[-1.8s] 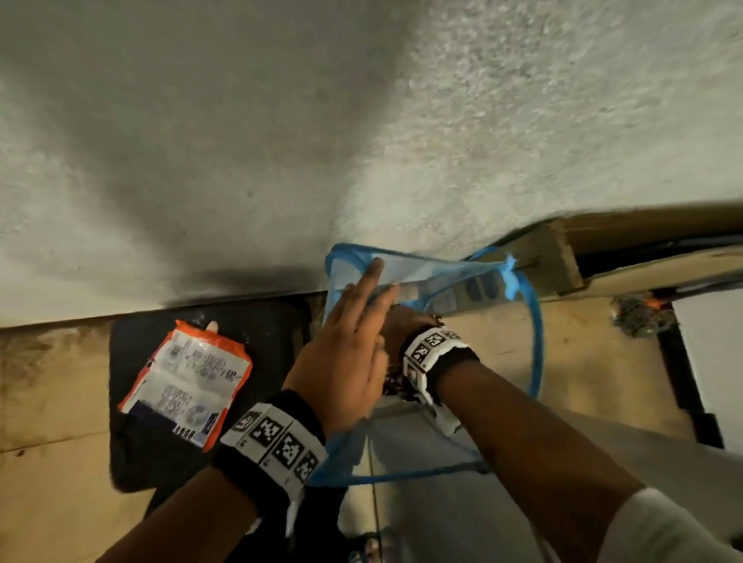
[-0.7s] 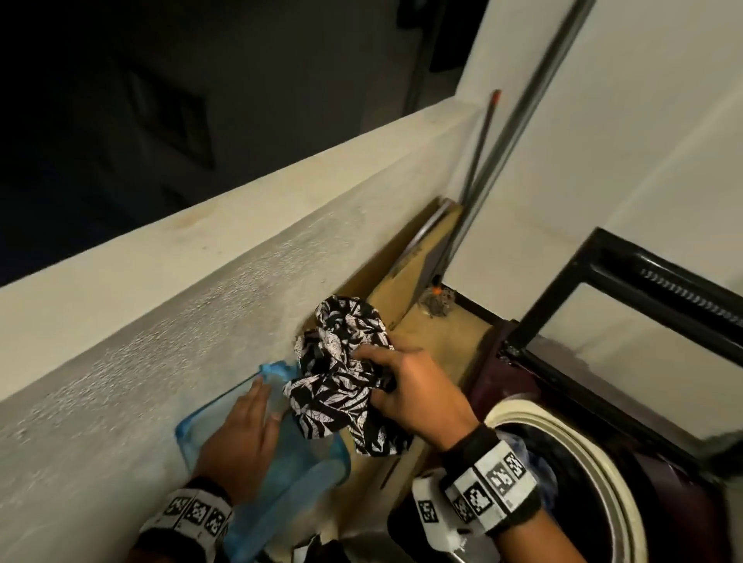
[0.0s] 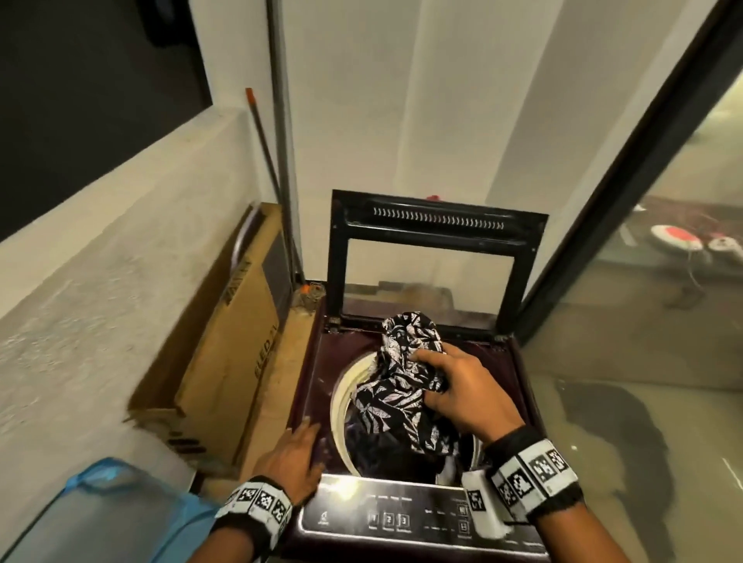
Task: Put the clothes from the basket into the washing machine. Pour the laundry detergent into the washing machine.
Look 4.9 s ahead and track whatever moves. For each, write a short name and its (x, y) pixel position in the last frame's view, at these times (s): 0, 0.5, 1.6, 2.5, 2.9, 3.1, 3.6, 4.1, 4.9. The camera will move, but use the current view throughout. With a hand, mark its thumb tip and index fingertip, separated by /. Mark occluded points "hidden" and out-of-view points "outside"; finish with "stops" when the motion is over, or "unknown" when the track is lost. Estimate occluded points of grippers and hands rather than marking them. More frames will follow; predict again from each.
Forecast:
black and white patterned garment: (402, 389) (424, 418) (409, 453) stops
left hand: (322, 461)/(318, 419) (321, 470)/(318, 420) (315, 472)/(320, 428) outside outside outside outside outside outside
right hand: (424, 399)/(407, 356) (450, 416)/(425, 383) (439, 422)/(432, 406) outside outside outside outside outside outside

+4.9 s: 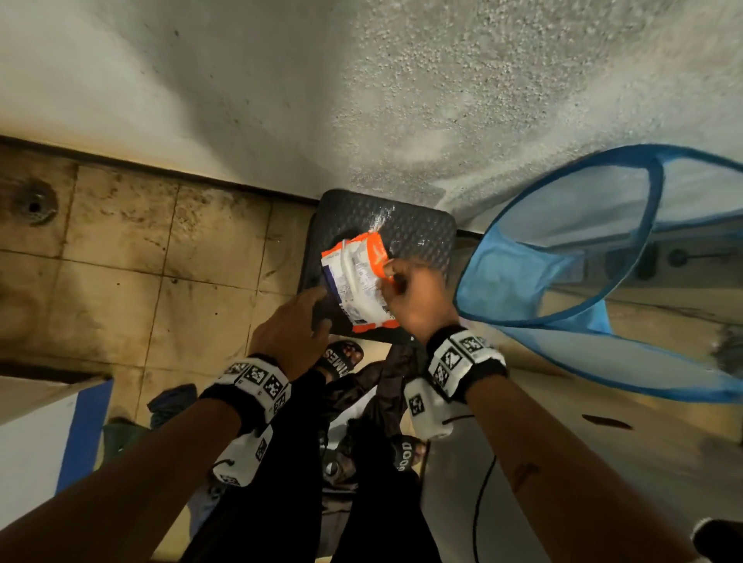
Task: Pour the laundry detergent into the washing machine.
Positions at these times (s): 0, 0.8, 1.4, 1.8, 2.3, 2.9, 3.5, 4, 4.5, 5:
orange and white detergent packet: (360, 282) outside hidden outside outside outside outside outside outside outside
left hand: (330, 320)/(324, 287) outside outside outside outside outside outside outside outside outside
right hand: (384, 282)/(378, 277) outside unknown

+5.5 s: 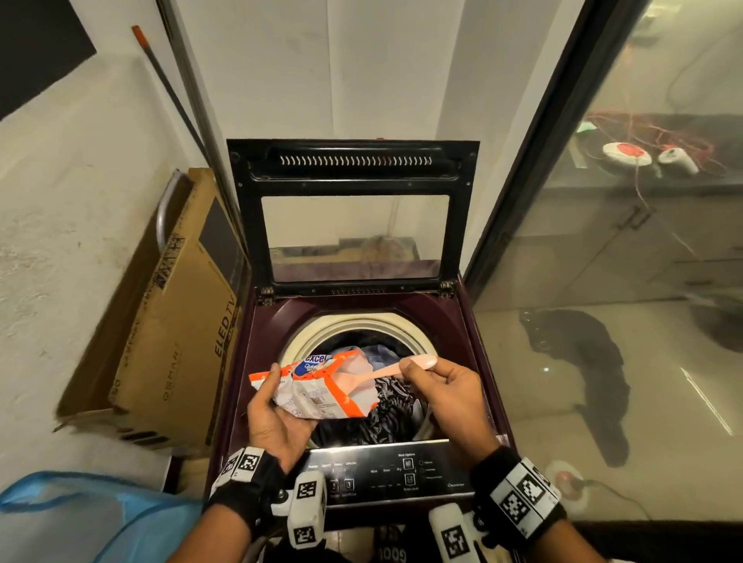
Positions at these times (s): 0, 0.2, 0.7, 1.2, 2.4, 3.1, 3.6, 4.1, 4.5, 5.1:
orange and white detergent packet: (319, 385) (334, 385) (355, 382) (362, 385) (365, 396) (381, 401) (376, 403) stops
pink plastic spoon: (385, 371) (400, 375) (426, 382) (460, 381) (515, 405) (518, 407) (518, 406) (515, 401) stops
left hand: (280, 364)/(305, 362) (296, 363)/(325, 362) (325, 356)/(347, 358) (333, 357)/(355, 360) (337, 368)/(352, 369) (355, 371)/(369, 374) (350, 374)/(368, 378) stops
right hand: (406, 365)/(402, 363) (419, 372)/(415, 370) (437, 375)/(436, 374) (499, 381)/(491, 383) (540, 410)/(542, 407) (541, 412)/(542, 409) (540, 412)/(540, 409) (534, 405)/(533, 403) (533, 404)/(531, 401) (529, 405)/(525, 397)

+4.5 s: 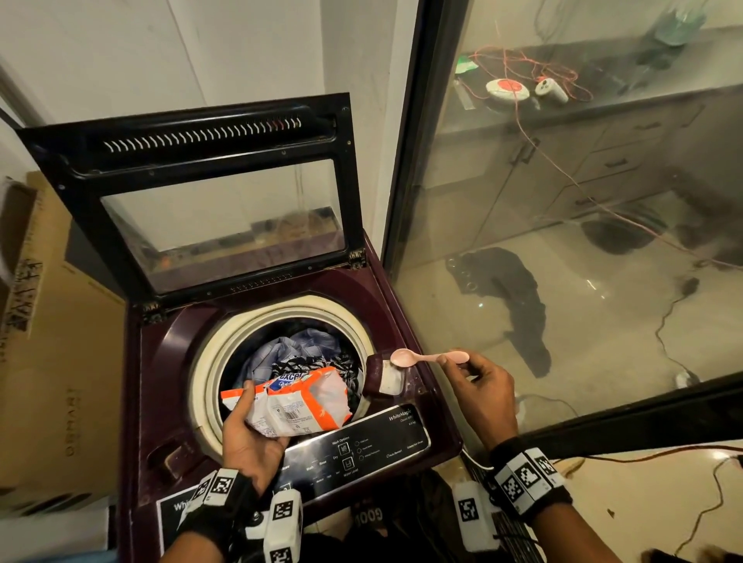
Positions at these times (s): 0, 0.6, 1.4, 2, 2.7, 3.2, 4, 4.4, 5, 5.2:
orange and white detergent packet: (290, 402) (291, 403) (265, 408) (119, 514) (64, 562) (63, 491) (100, 511) outside outside outside
pink plastic spoon: (428, 358) (427, 356) (322, 382) (240, 444) (187, 392) (142, 327) (211, 363) (121, 410) outside outside
left hand: (254, 380)/(273, 379) (255, 381)/(275, 378) (219, 392)/(262, 383) (112, 514)/(141, 471) (162, 551)/(125, 476) (150, 505)/(131, 445) (108, 535)/(120, 462) outside outside outside
right hand: (447, 359)/(445, 355) (443, 360)/(439, 353) (342, 375)/(336, 362) (201, 463)/(186, 428) (154, 450)/(157, 387) (229, 466)/(221, 460) (187, 449)/(187, 433) (97, 503)/(90, 491) outside outside

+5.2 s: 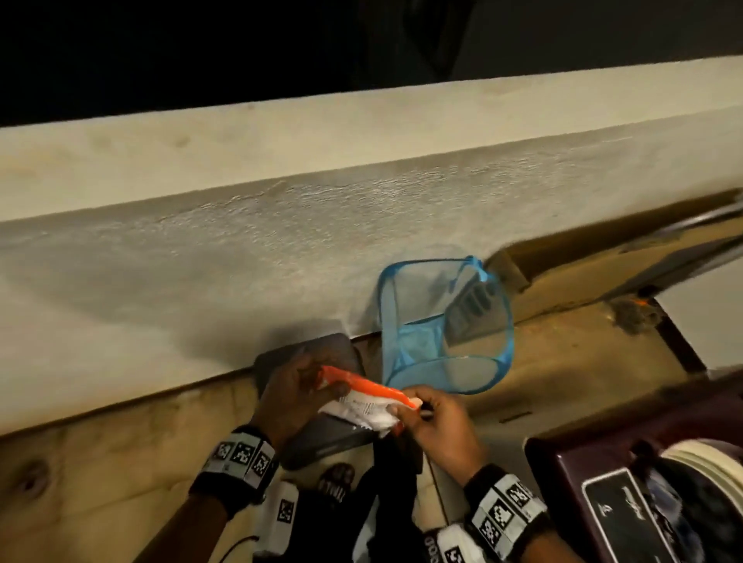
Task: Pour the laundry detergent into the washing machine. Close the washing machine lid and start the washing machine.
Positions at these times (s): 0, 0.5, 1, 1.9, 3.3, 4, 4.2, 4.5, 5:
orange and white detergent packet: (365, 400) (291, 407) (298, 415) (299, 386) hidden hidden hidden hidden hidden
pink plastic spoon: (414, 403) hidden hidden (311, 353) hidden hidden hidden hidden hidden
left hand: (352, 388)/(340, 356) (262, 403)/(248, 370) (239, 428)/(226, 398) (287, 412)/(284, 380) outside outside outside outside outside
right hand: (393, 407)/(394, 407) (322, 405)/(319, 405) (328, 403)/(322, 401) (351, 415)/(339, 397) outside outside outside outside outside

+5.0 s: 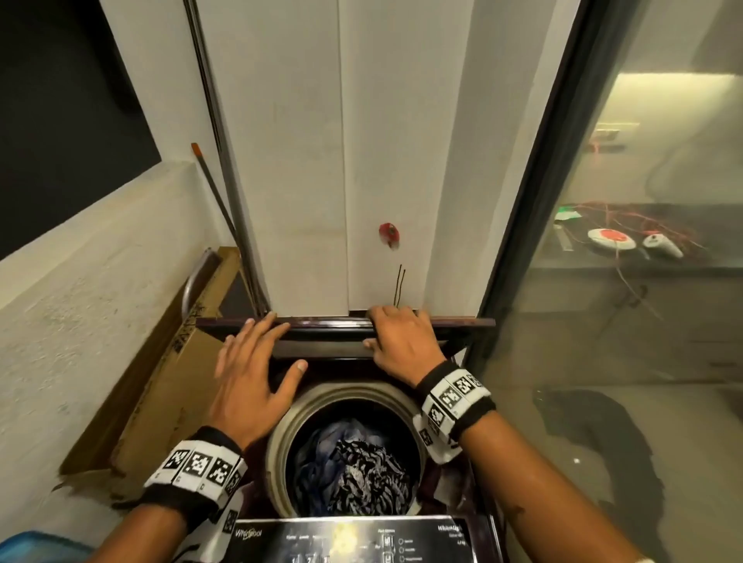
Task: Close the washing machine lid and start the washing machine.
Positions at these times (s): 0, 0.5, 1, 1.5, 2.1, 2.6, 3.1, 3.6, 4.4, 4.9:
washing machine lid with glass window: (345, 337) (348, 414) (346, 419) stops
left hand: (300, 363)/(289, 325) (278, 471)/(288, 442) (262, 529)/(276, 491) (262, 552)/(274, 489) outside/(268, 502) outside/(260, 505) stops
right hand: (365, 341)/(373, 320) (361, 504)/(372, 479) (359, 512)/(373, 493) (358, 521)/(372, 485) outside/(315, 535) outside/(289, 552) outside/(289, 555) outside/(291, 554) outside/(314, 550) outside/(308, 552)

